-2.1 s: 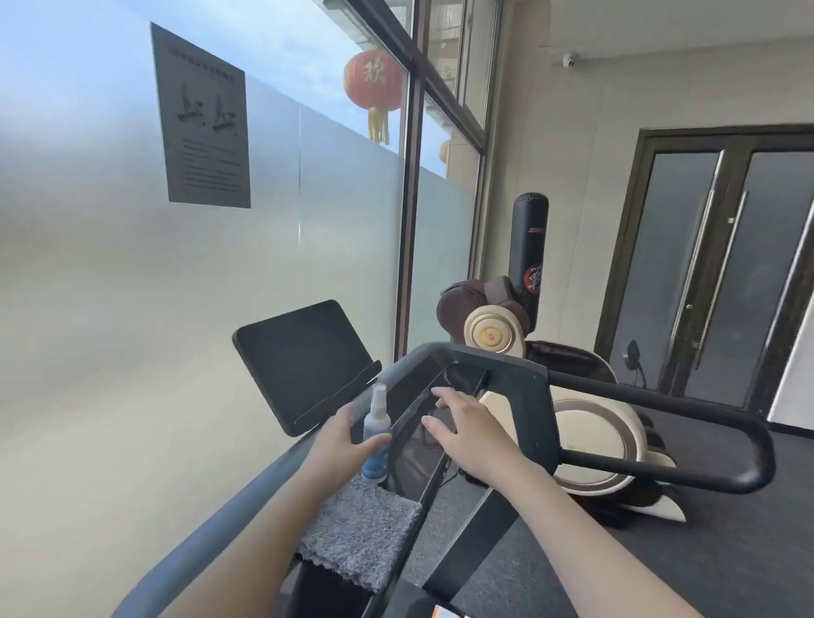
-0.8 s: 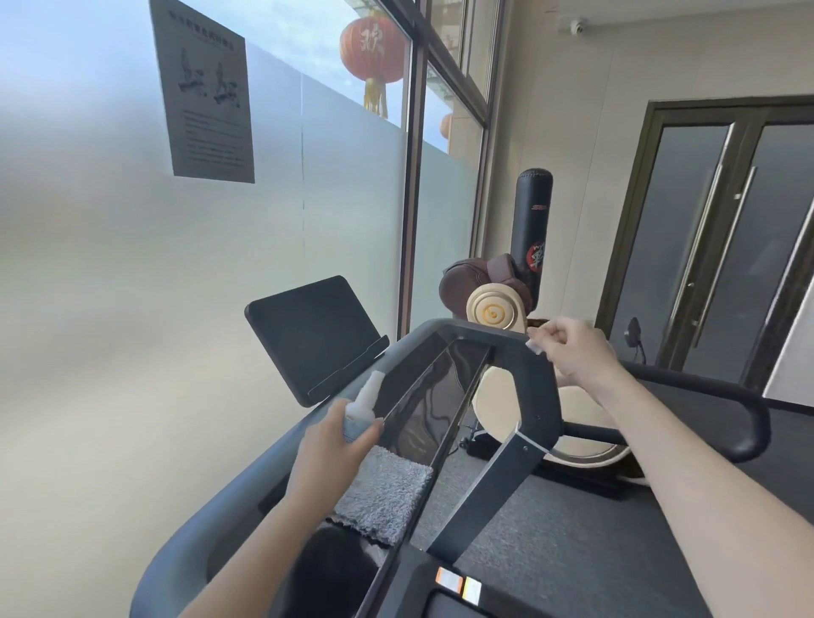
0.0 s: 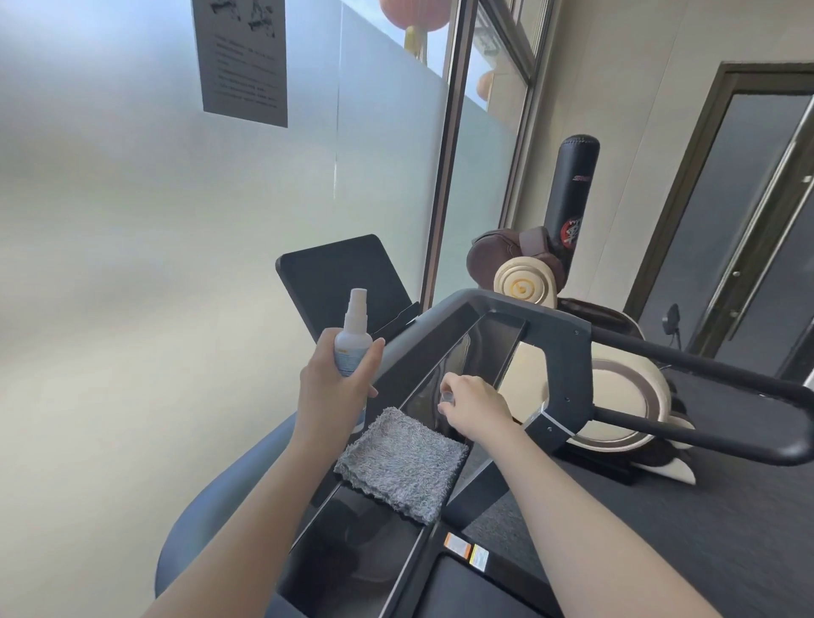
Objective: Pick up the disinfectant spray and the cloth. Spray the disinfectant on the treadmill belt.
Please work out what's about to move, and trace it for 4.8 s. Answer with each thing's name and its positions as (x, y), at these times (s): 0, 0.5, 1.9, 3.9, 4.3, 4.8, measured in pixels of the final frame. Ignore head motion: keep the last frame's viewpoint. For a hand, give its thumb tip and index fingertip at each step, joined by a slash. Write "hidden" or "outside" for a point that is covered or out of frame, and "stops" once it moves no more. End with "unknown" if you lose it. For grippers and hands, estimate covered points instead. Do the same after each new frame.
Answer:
white spray bottle with blue label: (352, 361) (362, 356) (421, 492) hidden outside outside
gray fluffy cloth: (403, 463) (403, 463) (635, 545) hidden outside outside
left hand: (378, 341)/(363, 346) (387, 338)/(372, 341) (469, 448)/(446, 468) unknown
right hand: (444, 396)/(444, 390) (402, 392)/(410, 387) (647, 431)/(638, 431) unknown

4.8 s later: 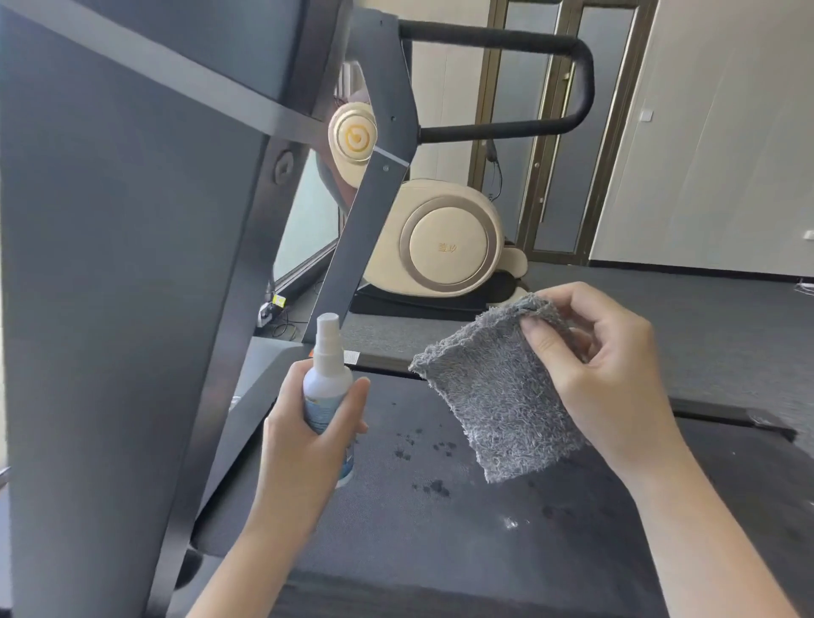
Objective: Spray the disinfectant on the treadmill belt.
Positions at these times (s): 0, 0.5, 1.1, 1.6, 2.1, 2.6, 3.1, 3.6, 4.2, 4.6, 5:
white spray bottle with blue label: (327, 405) (345, 410) (326, 455) (291, 489) (274, 501) (258, 488) (250, 502) (252, 485) (290, 414) (315, 379) (340, 400)
gray fluffy cloth: (506, 389) (488, 380) (442, 407) (424, 425) (407, 433) (402, 428) (405, 438) (406, 434) (402, 415) (421, 400) (433, 408)
left hand: (373, 387)/(353, 390) (374, 392)/(353, 380) (341, 434)/(334, 409) (304, 468)/(303, 455) (283, 430)/(281, 474) (294, 436)/(264, 483) (294, 458)/(257, 501) (294, 436)/(263, 482) (324, 375)/(300, 412) (338, 349)/(329, 372) (367, 374)/(352, 397)
right hand: (522, 317)/(516, 315) (495, 327)/(491, 327) (435, 368)/(437, 370) (416, 394)/(418, 396) (402, 405)/(404, 406) (397, 400)/(397, 401) (402, 411)/(401, 411) (402, 408)/(402, 407) (398, 390)/(398, 391) (417, 379)/(416, 379) (432, 385)/(431, 385)

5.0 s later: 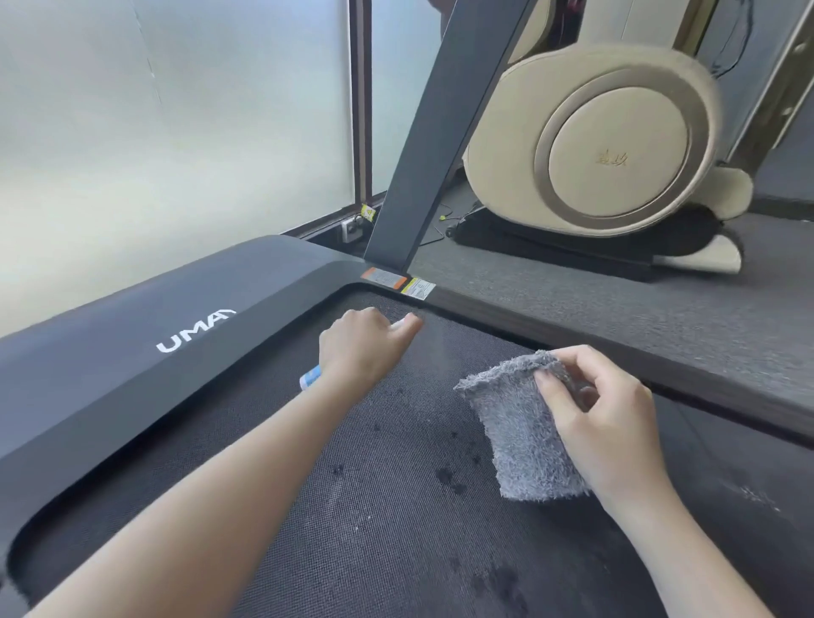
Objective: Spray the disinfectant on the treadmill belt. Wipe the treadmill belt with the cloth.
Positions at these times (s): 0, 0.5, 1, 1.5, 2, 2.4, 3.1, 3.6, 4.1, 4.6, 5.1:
white spray bottle with blue label: (355, 353) (237, 464) (74, 600) outside (14, 465) (32, 450) (109, 413) (146, 410) (136, 444) (108, 469) (120, 464)
gray fluffy cloth: (527, 426) (516, 490) (459, 528) (190, 498) (207, 490) (107, 569) (342, 335) (399, 326) (333, 440) outside (268, 526)
left hand: (412, 316)/(381, 351) (339, 420)/(270, 461) (215, 521)/(110, 585) (65, 398)/(42, 463) (132, 376)/(59, 456) (132, 367)/(96, 435) (188, 353)/(149, 410) (229, 360)/(164, 405) (231, 376)/(165, 440) (211, 392)/(143, 461) (226, 392)/(148, 458)
right hand: (537, 371)/(534, 371) (529, 418)/(529, 423) (456, 454)/(450, 461) (179, 418)/(180, 418) (141, 523)/(191, 430) (74, 601)/(60, 537) (321, 331)/(321, 308) (378, 323)/(383, 301) (302, 446)/(290, 402) outside (233, 530)/(228, 467)

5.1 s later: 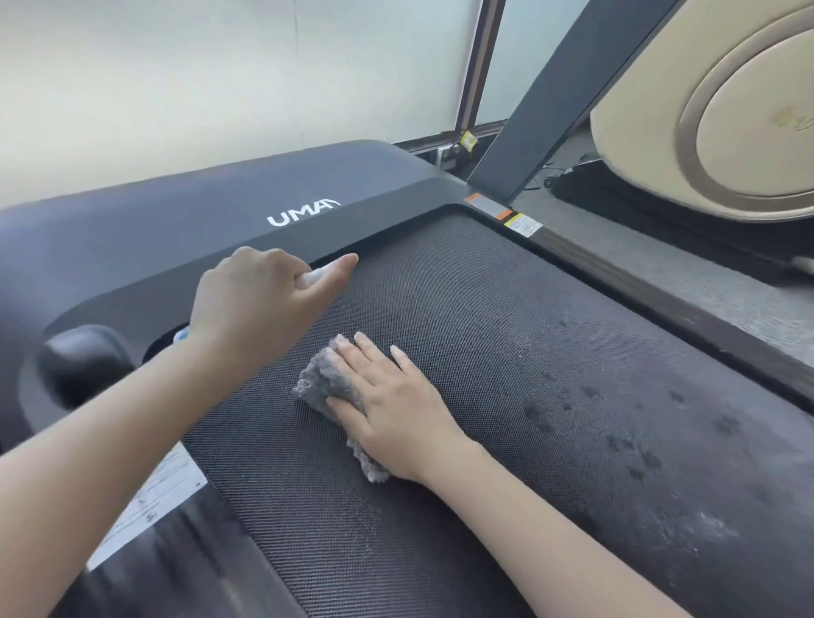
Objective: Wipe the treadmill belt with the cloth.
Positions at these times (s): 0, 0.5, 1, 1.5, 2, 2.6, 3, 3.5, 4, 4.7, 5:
white spray bottle with blue label: (254, 302) (262, 242) (290, 271) (282, 299) (284, 299) (348, 314) (367, 327) (381, 339) (350, 358) (345, 386) (360, 393)
gray fluffy cloth: (360, 404) (349, 410) (346, 417) (351, 533) (425, 406) (557, 301) (576, 306) (499, 378) (407, 558) (514, 520) (562, 441)
left hand: (355, 261)/(276, 305) (363, 203)/(285, 257) (382, 235)/(309, 285) (377, 264)/(313, 309) (378, 264)/(299, 310) (438, 290)/(351, 319) (459, 302)/(371, 332) (487, 309)/(393, 342) (470, 330)/(360, 361) (462, 361)/(361, 387) (480, 368)/(379, 395)
right hand: (334, 396)/(328, 342) (317, 425)/(316, 358) (305, 422)/(299, 369) (308, 547)/(294, 483) (401, 402)/(385, 358) (547, 292)/(550, 271) (559, 298)/(568, 274) (468, 368)/(468, 326) (364, 575)/(345, 496) (490, 524)/(462, 452) (531, 435)/(524, 383)

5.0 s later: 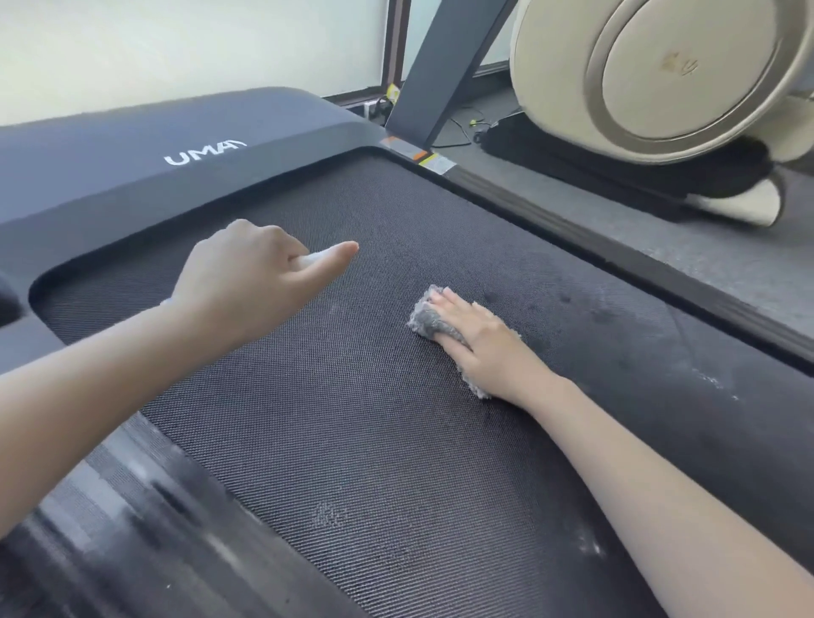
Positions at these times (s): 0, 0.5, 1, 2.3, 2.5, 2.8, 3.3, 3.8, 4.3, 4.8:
white spray bottle with blue label: (247, 282) (294, 273) (350, 309) (368, 389) (425, 364) (520, 318) (626, 300) (608, 295) (567, 314) (537, 319)
gray fluffy cloth: (462, 338) (553, 277) (578, 290) (655, 498) (695, 528) (711, 534) (721, 535) (714, 521) (683, 369) (684, 334)
left hand: (355, 249)/(272, 291) (390, 244)/(302, 282) (450, 302)/(356, 313) (476, 403)/(392, 399) (541, 358)/(449, 370) (619, 298)/(545, 327) (710, 281)/(654, 306) (695, 277)/(630, 305) (658, 310)/(575, 319) (625, 315)/(536, 326)
right hand: (435, 335)/(429, 293) (540, 269)/(546, 247) (560, 282)/(568, 258) (631, 475)/(636, 418) (671, 502)/(680, 441) (670, 504)/(683, 444) (687, 502)/(659, 444) (679, 492)/(647, 435) (669, 354)/(667, 324) (670, 316)/(678, 295)

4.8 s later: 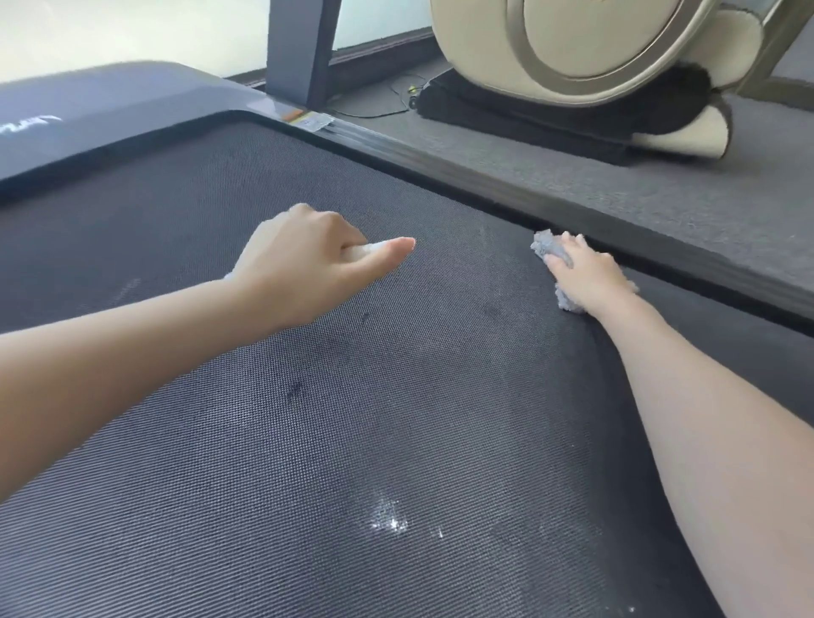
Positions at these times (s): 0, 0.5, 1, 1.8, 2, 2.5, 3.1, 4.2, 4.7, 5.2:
white spray bottle with blue label: (307, 262) (266, 273) (161, 305) (206, 303) (218, 287) (210, 301) (193, 320) (190, 457) (193, 490) (160, 475)
gray fluffy cloth: (572, 270) (359, 371) outside (474, 342) (507, 307) (571, 269) (514, 323) (515, 457) (517, 461) (523, 430)
left hand: (409, 243)/(323, 273) (394, 257)/(289, 284) (311, 284)/(209, 310) (341, 279)/(245, 313) (348, 258)/(261, 301) (342, 272)/(240, 316) (329, 291)/(233, 332) (349, 447)/(232, 448) (364, 457)/(237, 482) (328, 413)/(199, 467)
right hand: (552, 252)/(565, 229) (314, 366)/(307, 311) outside (452, 335)/(439, 291) (486, 298)/(480, 262) (557, 256)/(561, 231) (482, 312)/(480, 272) (493, 445)/(475, 385) (491, 448)/(477, 384) (494, 419)/(487, 358)

